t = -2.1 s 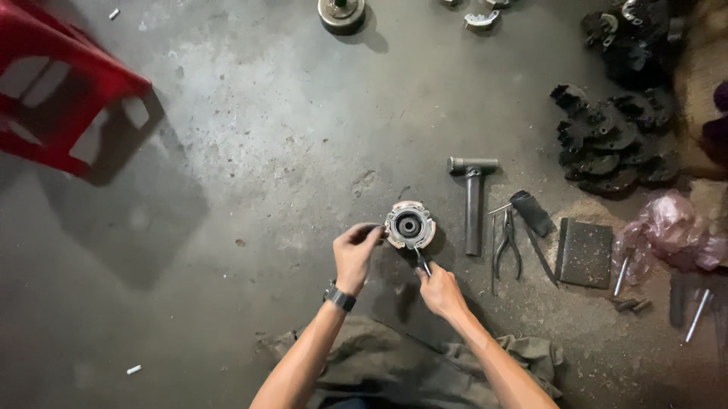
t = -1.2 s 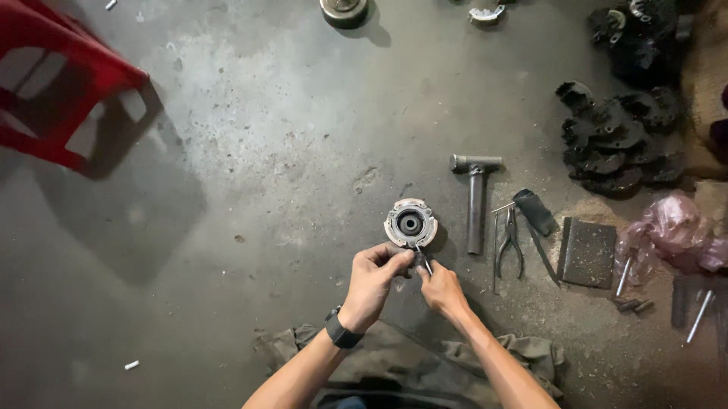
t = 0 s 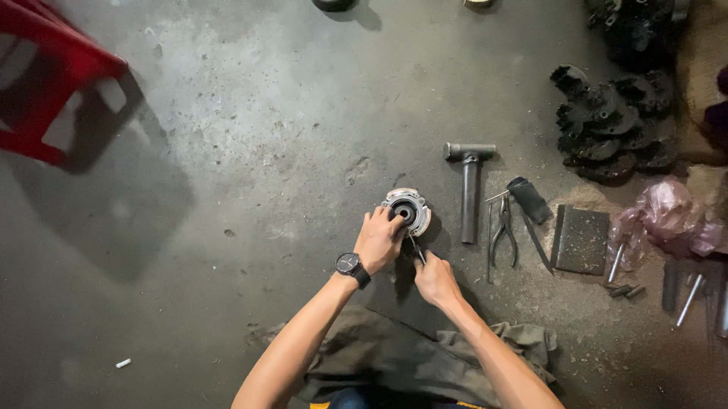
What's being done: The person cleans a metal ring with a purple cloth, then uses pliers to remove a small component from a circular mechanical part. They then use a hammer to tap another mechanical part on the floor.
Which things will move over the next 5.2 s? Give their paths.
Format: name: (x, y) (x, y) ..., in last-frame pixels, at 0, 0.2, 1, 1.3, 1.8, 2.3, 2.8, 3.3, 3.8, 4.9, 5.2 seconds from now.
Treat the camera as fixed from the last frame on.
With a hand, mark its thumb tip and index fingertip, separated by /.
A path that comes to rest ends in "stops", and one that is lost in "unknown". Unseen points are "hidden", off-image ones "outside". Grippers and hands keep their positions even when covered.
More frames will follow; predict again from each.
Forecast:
dark-handled cutting pliers: (419, 252) (420, 254) (416, 262) (416, 250) (419, 229) (414, 228) (424, 232) (455, 227) (440, 244) (422, 246) (422, 246)
left hand: (403, 231)/(402, 225) (402, 245)/(405, 232) (342, 191)/(341, 180) (343, 187)/(342, 181) (387, 207)/(387, 202) (397, 215)/(391, 205) (378, 217)/(374, 207) (413, 229)/(385, 184) (394, 223)/(380, 216) (402, 219)/(402, 220) (403, 220)/(403, 221)
right hand: (418, 259)/(423, 260) (417, 258)/(422, 260) (411, 269)/(413, 268) (413, 255)/(415, 256) (410, 224)/(415, 229) (409, 228)/(416, 232) (421, 225)/(421, 229) (452, 232)/(449, 240) (438, 247)/(443, 262) (419, 252)/(425, 263) (417, 253)/(428, 263)

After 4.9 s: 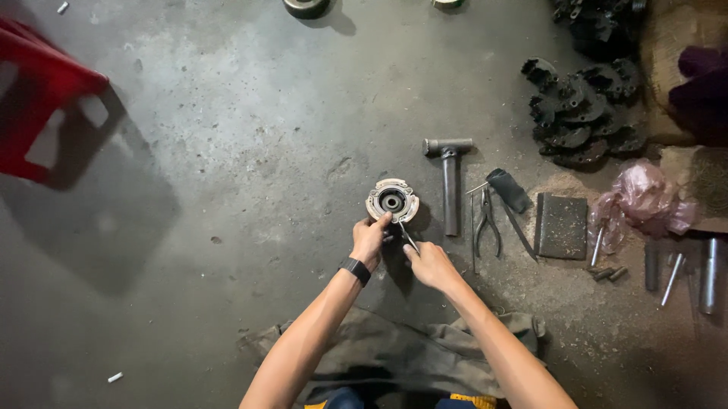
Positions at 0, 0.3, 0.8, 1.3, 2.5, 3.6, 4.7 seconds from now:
silver clutch shoe assembly: (392, 202) (393, 204) (394, 202) (398, 205) (398, 205) (406, 211) (411, 218)
dark-handled cutting pliers: (409, 240) (409, 240) (412, 240) (414, 242) (413, 244) (439, 251) (436, 249)
left hand: (388, 214)/(389, 215) (389, 215)/(390, 217) (380, 220)/(384, 223) (324, 215)/(317, 214) (396, 218)/(395, 216) (388, 242)/(398, 227) (394, 247)/(406, 231)
right hand: (406, 246)/(413, 256) (405, 248)/(416, 256) (408, 247)/(415, 248) (410, 248)/(418, 250) (410, 250)/(418, 252) (435, 239)/(438, 247) (428, 240)/(431, 245)

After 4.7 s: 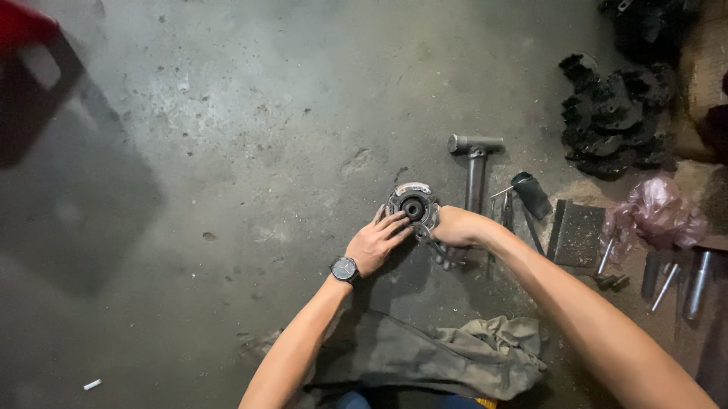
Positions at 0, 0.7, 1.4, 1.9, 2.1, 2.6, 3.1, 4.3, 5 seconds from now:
dark-handled cutting pliers: (438, 244) (440, 248) (445, 239) (472, 222) (447, 249) (437, 253) stops
left hand: (396, 243)/(411, 227) (399, 244)/(412, 227) (401, 238)/(405, 214) (400, 229)/(426, 186) (395, 247)/(403, 203) (393, 244)/(405, 228) (396, 246)/(410, 231) stops
right hand: (432, 235)/(432, 239) (437, 234)/(444, 233) (438, 230)/(448, 228) (472, 219)/(467, 214) (443, 237)/(449, 241) (432, 237)/(434, 250) (432, 239)/(434, 246) (437, 238)/(445, 240) (436, 240)/(444, 245)

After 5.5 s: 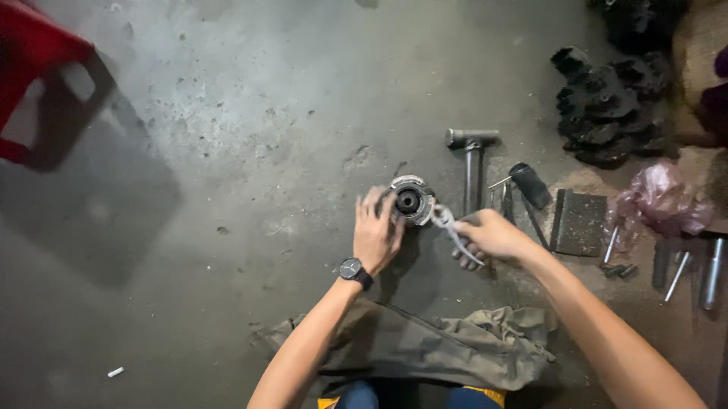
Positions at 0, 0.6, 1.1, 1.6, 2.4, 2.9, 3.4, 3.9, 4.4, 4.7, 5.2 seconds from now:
dark-handled cutting pliers: (456, 235) (447, 240) (448, 238) (445, 236) (449, 240) (445, 236) (442, 234) (442, 235) (442, 231) (444, 228) (431, 216)
left hand: (407, 226)/(401, 196) (405, 236)/(410, 198) (403, 236)/(417, 219) (405, 237)/(419, 221) (406, 237)/(422, 221) (406, 237)/(421, 221) (405, 236)/(420, 219) (404, 234)/(419, 218) (403, 232)/(418, 215) (400, 228)/(410, 208) (401, 222)/(386, 191)
right hand: (455, 224)/(454, 236) (443, 229)/(450, 238) (439, 229)/(446, 230) (448, 228)/(451, 228) (443, 231)/(453, 228) (444, 225)/(448, 223) (445, 225)/(449, 226) (447, 225)/(449, 225) (445, 225)/(450, 230) (432, 221)/(441, 220) (427, 221)/(430, 220)

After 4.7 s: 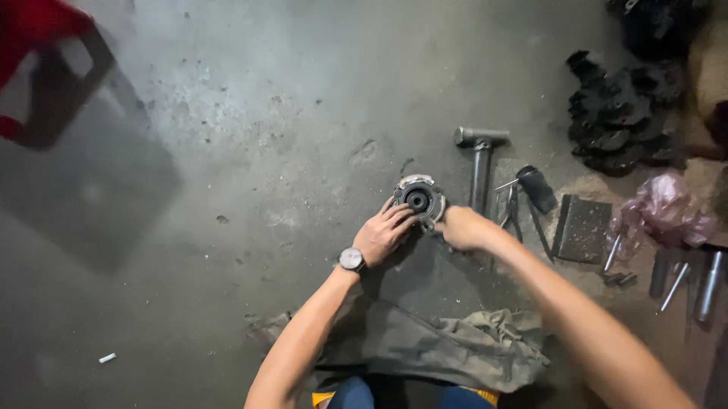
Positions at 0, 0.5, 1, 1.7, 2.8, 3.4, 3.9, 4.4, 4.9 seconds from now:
silver clutch shoe assembly: (417, 201) (417, 204) (412, 211) (405, 198) (400, 191) stops
dark-handled cutting pliers: (448, 236) (435, 223) (456, 226) (416, 219) (422, 219) (414, 218) (433, 248) (431, 242) (426, 236)
left hand: (404, 235)/(415, 215) (406, 228)/(391, 197) (423, 230)/(392, 187) (393, 226)/(382, 180) (396, 228)/(383, 172) (396, 218)/(383, 172) (397, 221)/(382, 176) (390, 219)/(382, 174) (388, 221)/(373, 180)
right hand: (436, 229)/(446, 228) (431, 228)/(435, 228) (447, 229)/(445, 228) (420, 227)/(424, 226) (424, 226)/(427, 227) (423, 220)/(426, 218) (434, 253)/(442, 242) (429, 247)/(437, 231) (422, 233)/(432, 215)

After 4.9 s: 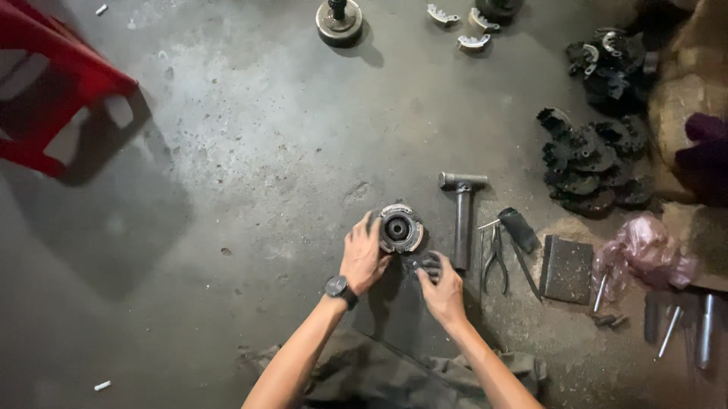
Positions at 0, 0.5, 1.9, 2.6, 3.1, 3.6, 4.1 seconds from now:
silver clutch shoe assembly: (397, 228) (365, 147) (346, 50) stops
dark clutch drum with splined shaft: (498, 7) (498, 7) (498, 7) (516, 0) (527, 29) (530, 65) (531, 55)
left hand: (388, 259)/(374, 220) (352, 193)/(349, 179) (393, 171)/(389, 113) (387, 164)/(395, 129) (385, 161)/(395, 128) (383, 159)/(392, 124) (388, 155)/(397, 126)
right hand: (421, 270)/(430, 253) (391, 204)/(395, 173) (429, 235)/(425, 227) outside (540, 23)/(561, 16) (537, 60)/(558, 59) (503, 59)/(533, 8)

